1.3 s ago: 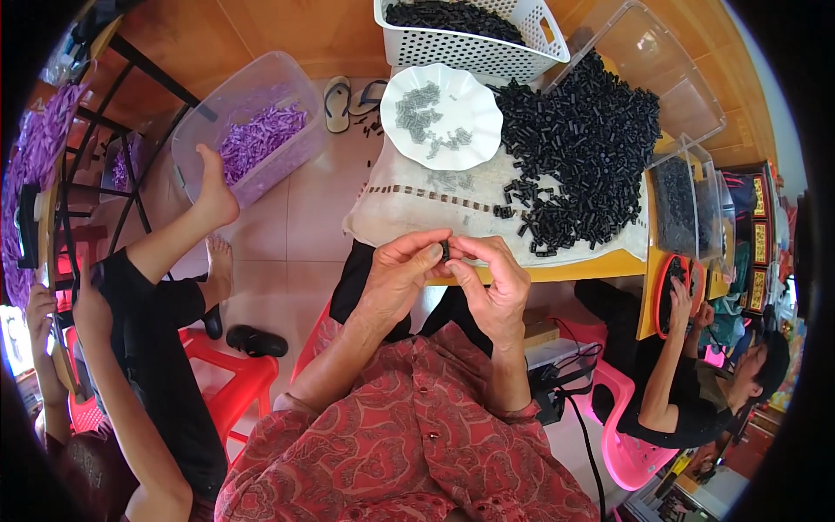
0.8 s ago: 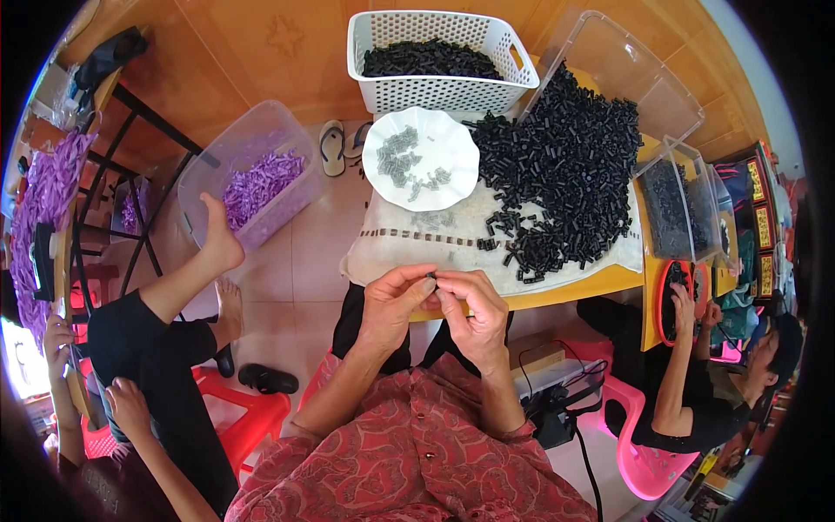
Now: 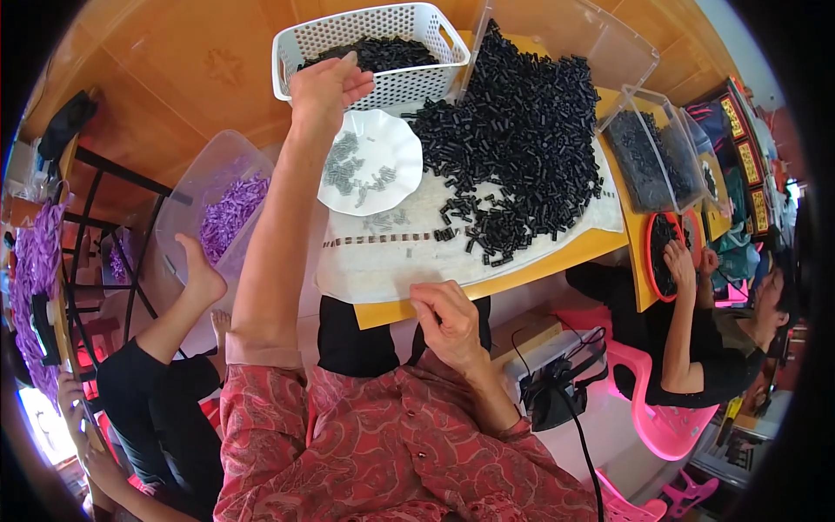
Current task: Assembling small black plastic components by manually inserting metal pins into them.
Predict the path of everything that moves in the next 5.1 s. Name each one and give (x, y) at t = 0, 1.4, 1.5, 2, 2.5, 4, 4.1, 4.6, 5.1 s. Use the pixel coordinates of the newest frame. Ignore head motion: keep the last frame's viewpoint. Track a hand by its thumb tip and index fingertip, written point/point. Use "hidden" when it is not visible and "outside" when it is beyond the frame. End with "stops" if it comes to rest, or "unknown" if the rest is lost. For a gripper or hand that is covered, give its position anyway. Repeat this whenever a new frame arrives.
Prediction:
small black plastic housing: hidden (426, 254) (420, 263) (391, 280) (374, 277) stops
left hand: (351, 57)/(352, 62) (398, 282)/(402, 272) (400, 281)/(405, 270) (388, 285)/(391, 269) (369, 288)/(368, 265) (359, 286)/(364, 259) (363, 286)/(368, 260) (367, 288)/(371, 263) (361, 284)/(369, 266)
right hand: (423, 299)/(420, 294) (435, 264)/(434, 246) (427, 274)/(426, 256) (412, 285)/(407, 271) (410, 261)/(406, 252) (400, 274)/(404, 270) (401, 277)/(405, 272) (399, 284)/(400, 275) (398, 288)/(399, 281)

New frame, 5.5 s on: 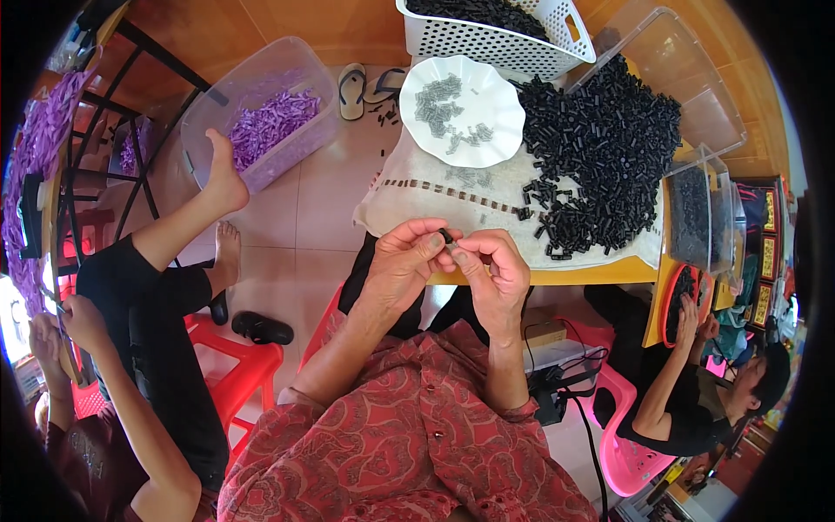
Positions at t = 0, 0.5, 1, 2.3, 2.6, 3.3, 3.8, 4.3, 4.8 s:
small black plastic insert: hidden hidden hidden hidden (534, 204) (490, 238) (480, 243) (471, 248) (463, 252)
left hand: (434, 237)/(443, 222) (439, 242)/(446, 227) (434, 235)/(444, 228) (446, 249)/(455, 225) (445, 249)/(454, 228) (443, 244)/(452, 227) stops
right hand: (462, 252)/(465, 245) (459, 252)/(464, 249) (463, 249)/(464, 244) (544, 206)/(551, 208) (536, 208)/(541, 209) (498, 240)/(494, 228) (484, 253)/(484, 237) (478, 259)/(478, 245) (469, 260)/(470, 250)

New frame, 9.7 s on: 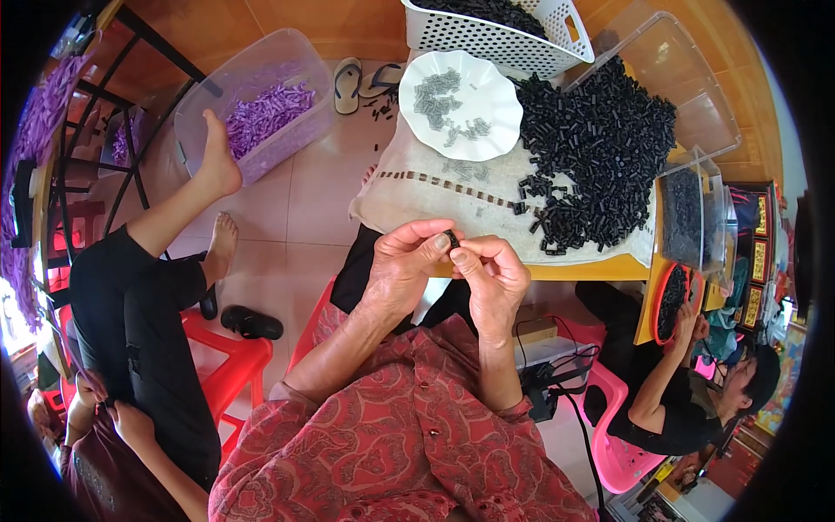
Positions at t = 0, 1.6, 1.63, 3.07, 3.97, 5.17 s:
small black plastic housing: (451, 239) (465, 249) (465, 249) (464, 250) hidden hidden
left hand: (441, 239)/(449, 224) (458, 269)/(461, 227) (457, 269)/(461, 226) (450, 244)/(463, 220) (462, 260)/(469, 233) (483, 65)/(480, 58)
right hand: (460, 252)/(465, 249) (461, 261)/(474, 238) (461, 261)/(475, 239) (458, 268)/(476, 235) (479, 260)/(483, 243) (489, 260)/(496, 246)

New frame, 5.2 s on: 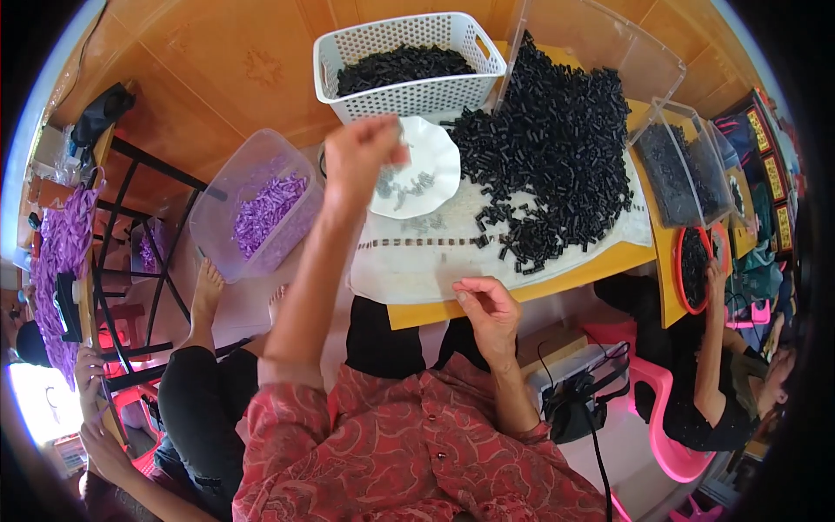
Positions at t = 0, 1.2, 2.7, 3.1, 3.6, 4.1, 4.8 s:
tiny metal spring pin: hidden (442, 257) (449, 273) stops
left hand: (394, 129)/(394, 121) (421, 270)/(423, 261) (441, 278)/(445, 270) stops
right hand: (462, 297)/(464, 283) (470, 262)/(468, 251) (460, 273)/(453, 276) (463, 274)/(453, 280) (463, 275)/(452, 282) (463, 272)/(454, 285) (459, 271)/(454, 289)

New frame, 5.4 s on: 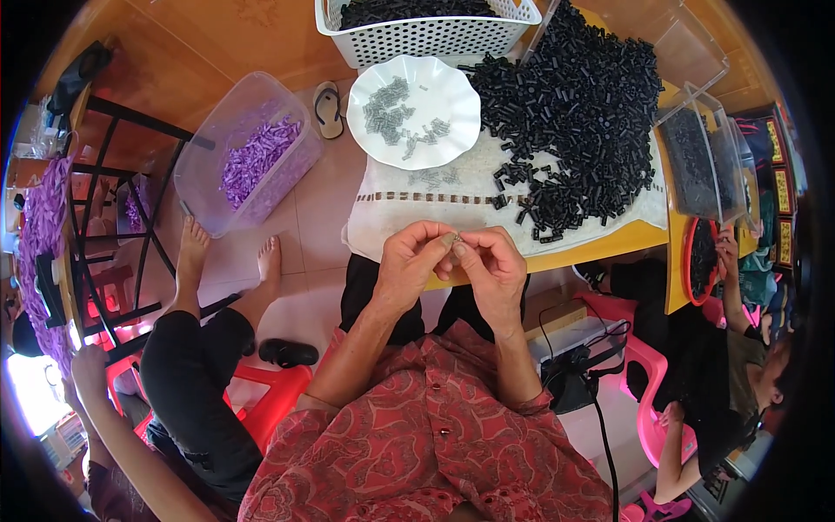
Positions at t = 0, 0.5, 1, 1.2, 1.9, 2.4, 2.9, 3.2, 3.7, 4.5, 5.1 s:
tiny metal spring pin: (457, 236) (460, 239) (461, 239) (462, 241) (460, 247) (466, 249) (463, 249) (461, 246) (463, 246) (462, 254) (462, 255)
left hand: (448, 237)/(454, 236) (449, 243)/(455, 239) (449, 243)/(457, 239) (450, 246)/(457, 243) (449, 250)/(459, 248) (454, 253)/(464, 248) (450, 249)/(460, 246) (449, 245)/(460, 242) (452, 247)/(460, 244) (453, 256)/(460, 253) (453, 258)/(461, 250)
right hand: (464, 246)/(466, 240) (467, 247)/(466, 245) (469, 244)/(460, 254) (469, 246)/(461, 254) (459, 258)/(462, 241) (466, 255)/(475, 250) (466, 261)/(473, 253) (467, 254)/(467, 246) (471, 252)/(469, 246) (468, 263)/(471, 248) (466, 262)/(469, 255)

